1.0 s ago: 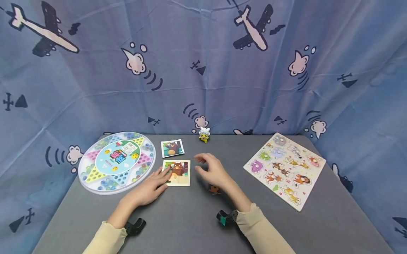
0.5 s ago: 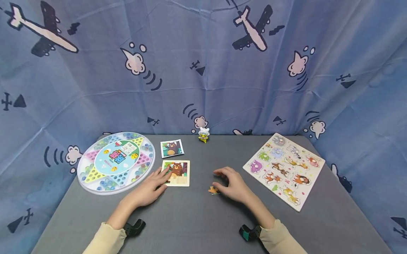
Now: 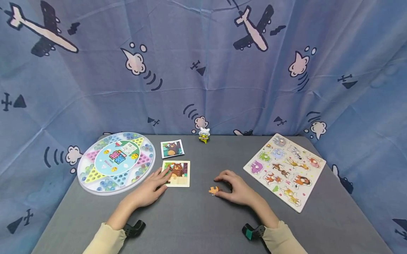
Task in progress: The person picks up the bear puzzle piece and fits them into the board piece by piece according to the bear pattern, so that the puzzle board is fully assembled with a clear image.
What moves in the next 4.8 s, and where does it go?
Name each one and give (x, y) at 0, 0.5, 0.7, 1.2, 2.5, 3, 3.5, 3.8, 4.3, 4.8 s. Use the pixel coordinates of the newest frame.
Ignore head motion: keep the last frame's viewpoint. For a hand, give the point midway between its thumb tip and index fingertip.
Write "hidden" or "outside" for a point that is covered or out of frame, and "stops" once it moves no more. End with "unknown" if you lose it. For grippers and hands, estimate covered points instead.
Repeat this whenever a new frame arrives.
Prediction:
orange bear puzzle piece: (214, 190) (214, 190) (214, 190) (213, 189) (183, 175) (174, 177) stops
right hand: (221, 187) (222, 191) (222, 190) (223, 189) (193, 175) (183, 179) stops

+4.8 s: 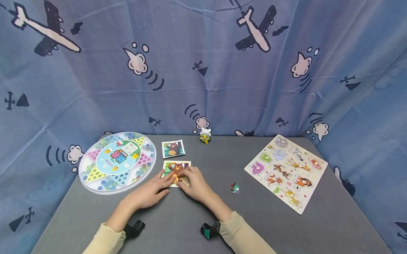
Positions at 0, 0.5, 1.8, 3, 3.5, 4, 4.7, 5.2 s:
brown and teal puzzle piece: (235, 188) (235, 188) (235, 188) (234, 187) (235, 187) (234, 186) (217, 176) (197, 172)
right hand: (184, 179) (184, 179) (236, 169) (242, 188) (243, 187) (243, 186) (225, 177) (205, 173)

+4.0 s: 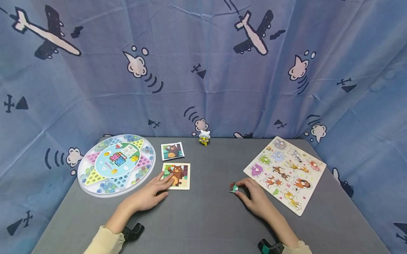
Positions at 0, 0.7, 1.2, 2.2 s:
brown and teal puzzle piece: (233, 188) (216, 178) (196, 174) (184, 183)
right hand: (243, 188) (224, 178) (204, 175) (191, 182)

